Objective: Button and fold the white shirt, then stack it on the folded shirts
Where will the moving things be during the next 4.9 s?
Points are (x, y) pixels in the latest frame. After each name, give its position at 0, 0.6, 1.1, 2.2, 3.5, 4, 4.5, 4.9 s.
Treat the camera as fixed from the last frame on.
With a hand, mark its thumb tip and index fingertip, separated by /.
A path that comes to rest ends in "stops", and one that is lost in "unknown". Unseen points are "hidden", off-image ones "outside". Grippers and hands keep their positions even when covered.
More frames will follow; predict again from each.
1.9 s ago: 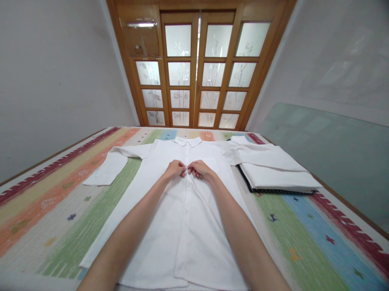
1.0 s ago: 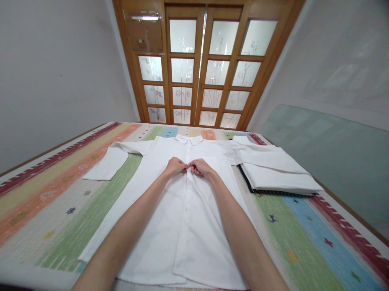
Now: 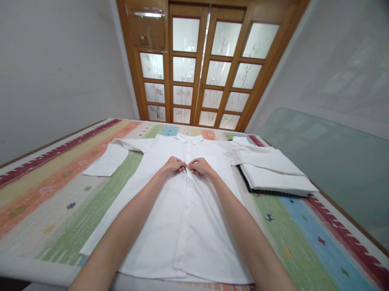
left hand: (190, 166)/(185, 168) (189, 166)/(186, 167) (191, 165)/(188, 165) (186, 165)/(186, 165) (180, 167)/(182, 168) (163, 178)/(164, 168) (148, 173)/(147, 172) (140, 172)/(136, 167)
right hand: (188, 168)/(189, 167) (189, 166)/(189, 168) (190, 165)/(192, 169) (190, 166)/(190, 169) (184, 185)/(185, 174) (176, 278)/(166, 231) (190, 273)/(190, 273) (194, 288)/(191, 287)

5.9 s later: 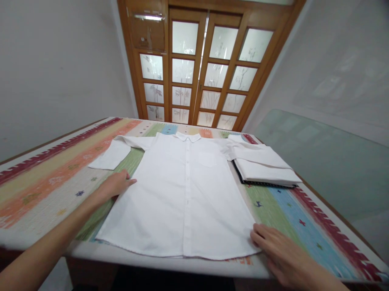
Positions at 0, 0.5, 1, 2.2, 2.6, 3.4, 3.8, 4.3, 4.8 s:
left hand: (134, 180)/(128, 180) (172, 183)/(172, 184) (182, 179)/(185, 182) (187, 179)/(187, 180) stops
right hand: (273, 255)/(250, 242) (201, 194)/(201, 197) (186, 177)/(189, 183) (190, 178)/(190, 181) (188, 179)/(188, 181) (190, 180)/(189, 182) stops

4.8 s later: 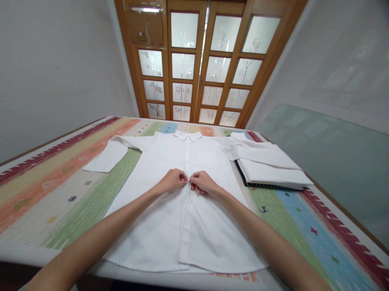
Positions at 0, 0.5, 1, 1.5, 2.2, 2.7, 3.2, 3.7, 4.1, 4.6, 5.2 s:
left hand: (184, 183)/(186, 183) (186, 182)/(186, 182) (189, 178)/(185, 182) (188, 180)/(184, 184) (185, 181)/(184, 184) (181, 182)/(181, 185) (182, 201)/(182, 198) (179, 208)/(183, 210) (185, 208)/(186, 209) (186, 207)/(184, 206) (186, 207)/(180, 200)
right hand: (191, 182)/(190, 185) (190, 182)/(190, 185) (190, 179)/(190, 183) (191, 180)/(188, 183) (188, 182)/(189, 185) (189, 182)/(188, 182) (186, 209)/(189, 214) (191, 210)/(190, 211) (196, 211)/(189, 210) (192, 210)/(188, 210) (190, 206)/(188, 209)

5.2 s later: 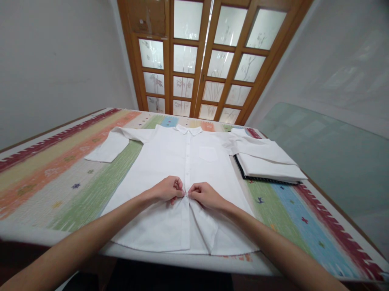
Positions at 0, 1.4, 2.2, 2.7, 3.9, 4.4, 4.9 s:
left hand: (187, 196)/(181, 190) (187, 195)/(185, 199) (185, 194)/(185, 198) (185, 196)/(184, 190) (186, 197)/(183, 193) (187, 196)/(185, 199) (186, 197)/(183, 197)

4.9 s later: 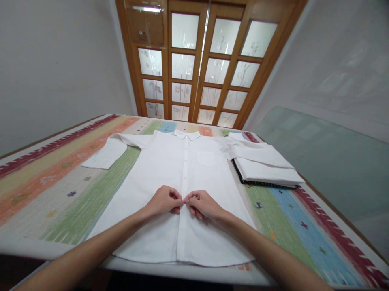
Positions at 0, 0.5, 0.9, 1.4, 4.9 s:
left hand: (184, 203)/(181, 204) (181, 203)/(181, 203) (180, 204)/(181, 203) (177, 205)/(182, 205) (165, 144)/(172, 137)
right hand: (187, 202)/(184, 205) (186, 204)/(186, 207) (187, 204)/(187, 206) (187, 210)/(183, 206) (174, 163)/(177, 154)

